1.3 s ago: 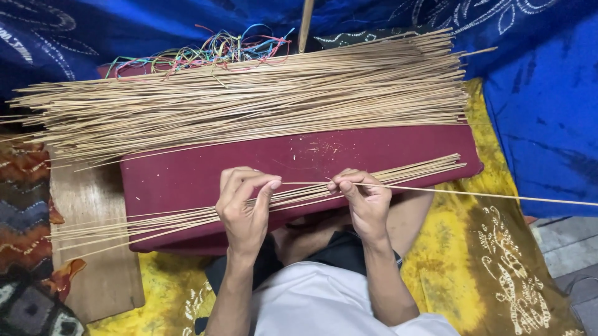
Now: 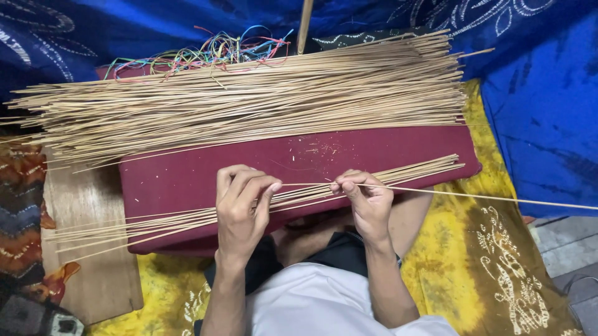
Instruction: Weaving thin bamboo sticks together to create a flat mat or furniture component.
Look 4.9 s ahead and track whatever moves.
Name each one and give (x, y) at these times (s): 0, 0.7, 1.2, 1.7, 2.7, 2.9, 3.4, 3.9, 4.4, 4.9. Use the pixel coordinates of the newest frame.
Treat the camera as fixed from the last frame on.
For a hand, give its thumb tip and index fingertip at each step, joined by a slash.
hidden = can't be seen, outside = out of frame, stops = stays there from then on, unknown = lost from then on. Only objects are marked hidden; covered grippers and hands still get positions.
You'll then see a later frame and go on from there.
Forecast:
single thin bamboo stick: (435, 191) (435, 181) (434, 180) (433, 179) (434, 180) (434, 179) (432, 184) (434, 181) stops
left hand: (280, 181)/(280, 184) (289, 198)/(287, 206) (280, 177)/(285, 193) (290, 191)/(291, 183) (310, 191)/(311, 192) (314, 197)/(315, 198) (324, 210)/(325, 211) (312, 191)/(304, 169) (311, 184)/(312, 184) (295, 179)/(292, 161)
right hand: (344, 183)/(339, 186) (344, 186)/(339, 192) (350, 178)/(343, 182) (351, 173)/(343, 176) (345, 175)/(338, 177) (345, 174)/(337, 176) (337, 174)/(331, 177) stops

